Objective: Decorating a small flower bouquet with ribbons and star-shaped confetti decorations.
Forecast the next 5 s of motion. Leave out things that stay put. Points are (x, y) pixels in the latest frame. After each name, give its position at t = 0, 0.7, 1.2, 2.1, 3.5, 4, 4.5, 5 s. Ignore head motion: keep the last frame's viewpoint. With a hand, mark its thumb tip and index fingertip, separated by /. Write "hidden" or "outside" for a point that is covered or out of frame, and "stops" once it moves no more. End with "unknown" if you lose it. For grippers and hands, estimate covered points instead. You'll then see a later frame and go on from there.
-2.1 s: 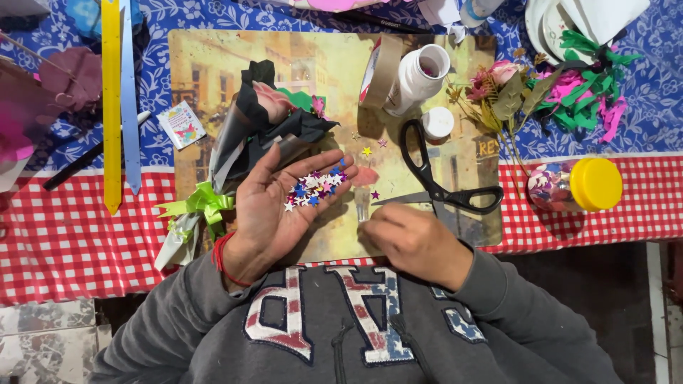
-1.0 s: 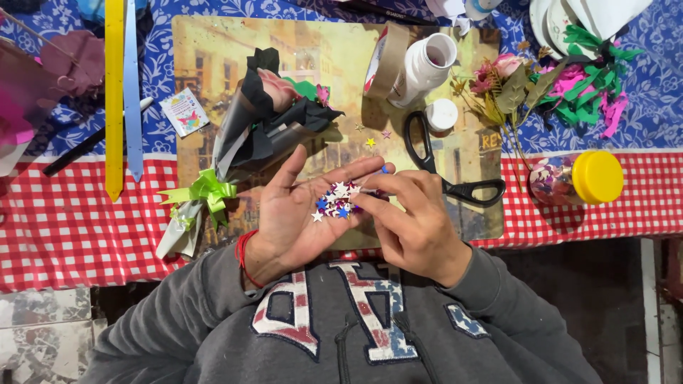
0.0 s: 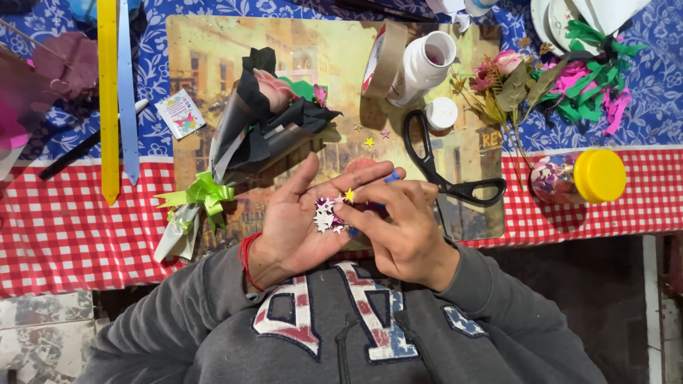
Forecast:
handful of star confetti: (333, 213) (344, 239) (344, 212) (344, 233) (348, 218) (348, 218) (347, 218) (341, 209)
left hand: (312, 152)/(386, 169) (340, 182)/(387, 207) (310, 155)/(384, 169) (336, 176)/(387, 198) (323, 165)/(384, 190) (321, 164)/(384, 191) (323, 165)/(383, 190) (313, 159)/(376, 179)
right hand: (368, 227)/(340, 209) (352, 230)/(354, 211) (381, 210)/(380, 201) (359, 221)/(358, 209) (385, 125)/(388, 124) (378, 124)/(384, 121) (392, 127)/(391, 116) (387, 121)/(390, 116)

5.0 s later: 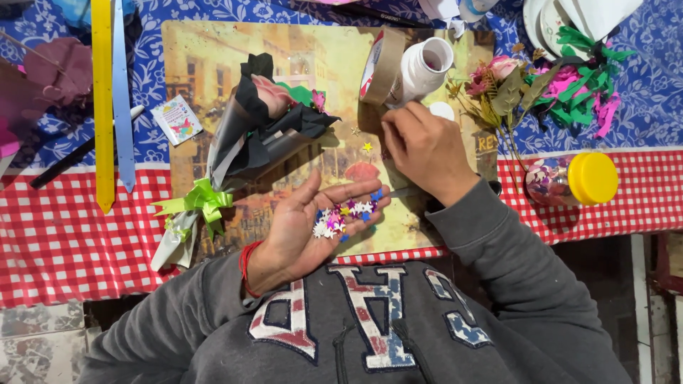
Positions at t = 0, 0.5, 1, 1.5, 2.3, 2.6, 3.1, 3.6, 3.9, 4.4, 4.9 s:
handful of star confetti: (341, 215) (319, 211) (317, 207) (319, 209) (319, 204) (316, 211) (316, 221) (321, 218) (323, 218) (324, 208) (319, 205)
left hand: (312, 166)/(376, 185) (284, 159)/(352, 172) (285, 160)/(347, 172) (285, 160)/(349, 174) (279, 155)/(351, 161) (288, 156)/(358, 164) (302, 163)/(368, 177) (305, 167)/(362, 180) (306, 166)/(365, 181) (298, 163)/(358, 178) (289, 159)/(351, 171)
right hand: (386, 127)/(389, 123) (384, 132)/(385, 126) (349, 125)/(341, 115) (341, 130)/(340, 124) (375, 150)/(382, 143) (351, 210)/(343, 196) (339, 231)/(330, 214) (344, 202)/(342, 202) (346, 200)/(345, 205) (384, 129)/(387, 129) (385, 166)/(376, 151)

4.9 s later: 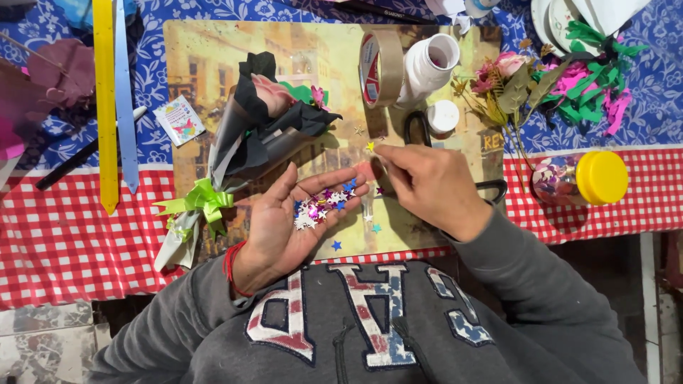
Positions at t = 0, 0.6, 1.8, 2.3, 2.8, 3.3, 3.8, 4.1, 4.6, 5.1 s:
handful of star confetti: (321, 207) (321, 207) (304, 209) (302, 208) (296, 216) (290, 223) (296, 214) (300, 214) (299, 224) (316, 221)
black-handled scissors: (440, 176) (440, 176) (440, 176) (440, 176) (442, 190) stops
left hand: (290, 161)/(353, 172) (290, 161)/(352, 172) (300, 168)/(310, 191) (289, 169)/(316, 184) (280, 177)/(310, 192) (272, 184)/(302, 198) (277, 172)/(322, 183) (280, 171)/(328, 181) (281, 181)/(327, 192) (301, 180)/(346, 190)
right hand: (388, 166)/(378, 151) (374, 159)/(376, 146) (381, 195)/(387, 189) (385, 237)/(392, 209) (354, 250)/(348, 211) (342, 249)/(339, 224) (365, 254)/(346, 237) (369, 246)/(370, 207) (388, 269)/(369, 242) (397, 212)/(386, 205)

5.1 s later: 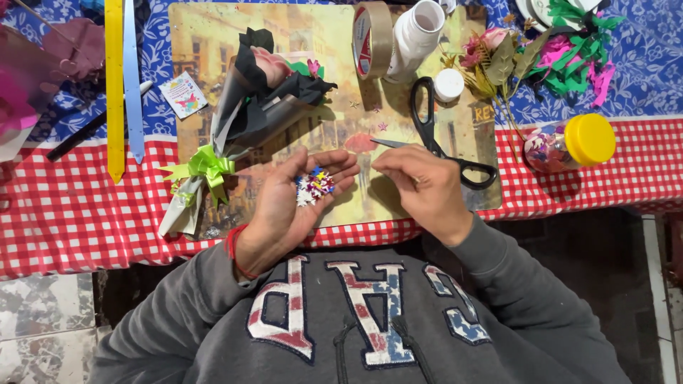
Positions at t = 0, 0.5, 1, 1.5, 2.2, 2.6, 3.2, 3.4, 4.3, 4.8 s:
handful of star confetti: (314, 187) (336, 187) (324, 177) (317, 152) (348, 183) hidden hidden hidden (348, 171) (345, 174)
white plastic bottle: (414, 39) (414, 39) (410, 37) (375, 202) (362, 209) (363, 205) (362, 205) (361, 204) (401, 141) (403, 146)
left hand: (299, 146)/(343, 156) (331, 149)/(356, 157) (331, 133)/(329, 158) (296, 101)/(324, 126) (334, 135)/(373, 129) (352, 144)/(365, 113) (422, 193)/(419, 196) (348, 144)/(387, 161) (332, 141)/(363, 135) (328, 141)/(363, 138)
right hand: (391, 171)/(380, 163) (366, 178)/(355, 169) (399, 55)/outside (358, 235)/(362, 173) (337, 228)/(346, 164) (338, 229)/(350, 167) (341, 223)/(354, 174) (341, 225)/(350, 165) (403, 156)/(371, 131) (399, 164)/(371, 136)

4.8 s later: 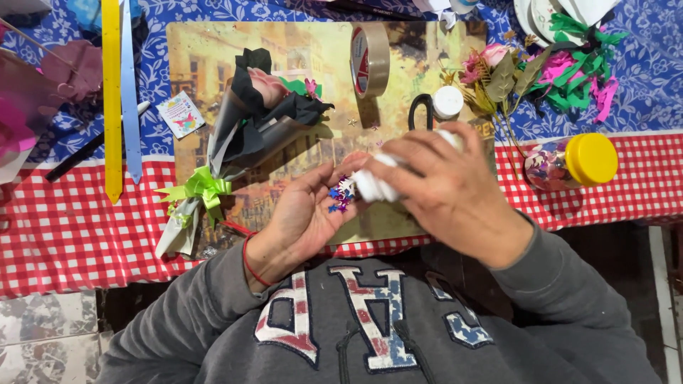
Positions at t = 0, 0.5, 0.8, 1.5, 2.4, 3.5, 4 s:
handful of star confetti: (343, 193) (332, 186) (355, 166) stops
white plastic bottle: (400, 171) (403, 177) (402, 166) (422, 160) (461, 76) (416, 56) (416, 56)
left hand: (326, 160)/(362, 157) (310, 172)/(336, 160) (322, 190)/(331, 162) (342, 203)/(348, 182) (349, 201)/(363, 179) (335, 192)/(334, 186) (349, 178)/(344, 180)
right hand: (396, 189)/(367, 162) (418, 191)/(381, 150) (409, 184)/(384, 151) (412, 184)/(418, 135) (436, 99)/(478, 53) (468, 76)/(486, 35) (397, 125)/(393, 132)

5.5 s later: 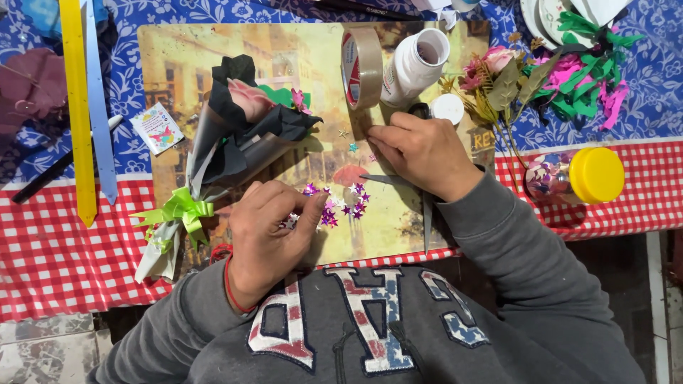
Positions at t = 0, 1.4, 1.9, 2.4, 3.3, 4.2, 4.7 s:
handful of star confetti: (333, 205) (333, 205) (333, 205) (333, 205) (302, 216) (322, 208) (322, 208)
left hand: (325, 197)/(311, 209) (349, 226)/(348, 215) (332, 257)/(323, 263) (311, 322)/(319, 306) (296, 253)/(290, 214) (308, 240)/(305, 223) (295, 233)/(292, 219)
right hand: (374, 143)/(374, 134) (364, 214)/(358, 211) (371, 230)/(366, 227) (363, 251)/(362, 245) (346, 224)/(327, 202) (390, 193)/(384, 183) (387, 174)/(380, 164)

